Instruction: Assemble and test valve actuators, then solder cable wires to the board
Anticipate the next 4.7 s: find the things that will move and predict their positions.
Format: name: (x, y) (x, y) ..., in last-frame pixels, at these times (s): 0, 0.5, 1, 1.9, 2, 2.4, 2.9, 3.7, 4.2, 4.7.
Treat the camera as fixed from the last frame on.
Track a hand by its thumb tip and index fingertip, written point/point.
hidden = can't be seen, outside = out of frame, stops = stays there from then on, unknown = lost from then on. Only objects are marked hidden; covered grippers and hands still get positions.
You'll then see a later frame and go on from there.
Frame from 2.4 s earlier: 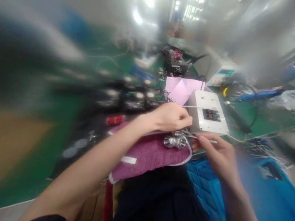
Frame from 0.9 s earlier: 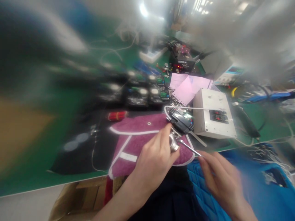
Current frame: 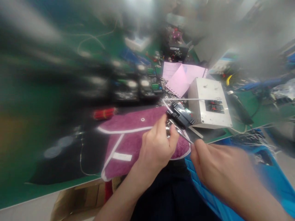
black actuator with steel ball valve: (176, 122) (176, 121) (176, 122) (178, 128) (178, 128) (176, 130) (168, 121) (165, 122) (166, 127) (167, 131)
steel combination wrench: (190, 141) (186, 140) (191, 139) (187, 140) (186, 139) (186, 141) (187, 141) (256, 130) hidden hidden
left hand: (172, 127)/(169, 115) (171, 128)/(170, 118) (176, 137)/(169, 119) (176, 136)/(169, 122) (176, 135)/(168, 122) (174, 135)/(166, 122) (167, 130)/(162, 121) (157, 135)/(165, 126) (170, 145)/(158, 126) (140, 127)/(143, 122)
right hand: (196, 151)/(203, 164) (188, 146)/(191, 153) (197, 150)/(195, 143) (202, 147)/(191, 147) (203, 150)/(189, 147) (190, 145)/(191, 155) (196, 150)/(192, 152) (257, 132)/(250, 133) unknown

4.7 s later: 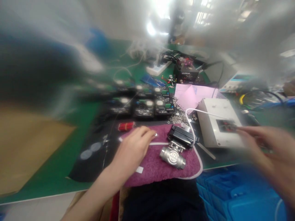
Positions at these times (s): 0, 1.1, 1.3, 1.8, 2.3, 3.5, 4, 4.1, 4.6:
left hand: (153, 141)/(156, 136) (168, 150)/(170, 151) (169, 150)/(170, 150) (170, 151)/(172, 149) (169, 151)/(170, 151) (183, 111)/(180, 114) (178, 109)/(175, 108) (170, 114)/(168, 113) (171, 148)/(171, 148)
right hand: (231, 139)/(230, 133) (195, 124)/(193, 127) (205, 135)/(205, 139) (191, 166)/(189, 163) (184, 157)/(180, 154) (200, 162)/(191, 155) (203, 127)/(196, 126) (196, 124)/(189, 124) (184, 120)/(184, 122)

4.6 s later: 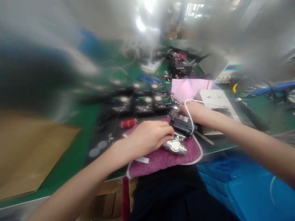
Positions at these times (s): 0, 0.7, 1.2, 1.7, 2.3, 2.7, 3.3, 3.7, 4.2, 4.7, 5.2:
right hand: (182, 112)/(183, 114) (200, 125)/(197, 123) (185, 144)/(185, 144) (182, 142)/(185, 143) (182, 140)/(183, 143) (182, 139)/(183, 143) (184, 140)/(183, 142) (183, 140)/(183, 143) stops

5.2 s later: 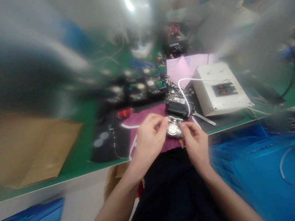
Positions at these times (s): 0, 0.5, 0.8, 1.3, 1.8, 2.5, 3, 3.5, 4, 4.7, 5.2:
left hand: (167, 119)/(169, 122) (169, 130)/(170, 121) (172, 132)/(173, 123) (178, 133)/(178, 123) (179, 133)/(182, 124) (175, 130)/(177, 123) (174, 134)/(176, 124) (178, 135)/(180, 124) (178, 135)/(179, 123) (178, 135)/(180, 124) (180, 136)/(182, 124)
right hand: (181, 123)/(180, 128) (181, 123)/(180, 128) (182, 123)/(180, 127) (182, 124)/(180, 127) (183, 124)/(180, 126) (183, 123)/(180, 126) (182, 126)/(183, 127) (182, 124)/(182, 126) (181, 124)/(186, 123) (181, 124)/(180, 126) (181, 124)/(181, 128)

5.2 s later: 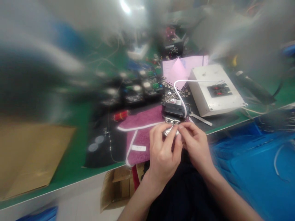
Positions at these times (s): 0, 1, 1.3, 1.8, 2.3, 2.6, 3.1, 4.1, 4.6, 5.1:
left hand: (177, 137)/(179, 125) (176, 137)/(176, 125) (179, 138)/(180, 126) (182, 140)/(183, 129) (179, 141)/(182, 130) (180, 140)/(182, 130) (179, 139)/(183, 131) (179, 139)/(178, 127) stops
right hand: (178, 126)/(179, 129) (178, 126)/(178, 128) (178, 126)/(178, 128) (183, 125)/(179, 128) (183, 123)/(180, 129) (190, 126)/(187, 127) (243, 118)/(241, 115) unknown

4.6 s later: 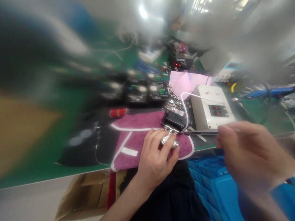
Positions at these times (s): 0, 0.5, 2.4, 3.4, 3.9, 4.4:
black actuator with steel ball valve: (172, 130) (173, 130) (174, 131) (173, 130) (177, 129) (177, 122)
steel combination wrench: hidden (196, 139) (193, 140) (190, 136) (185, 138) (186, 139)
left hand: (174, 147)/(176, 135) (174, 148)/(176, 137) (165, 149)/(174, 137) (171, 131)/(160, 110) (175, 114)/(174, 107) (174, 115)/(173, 110)

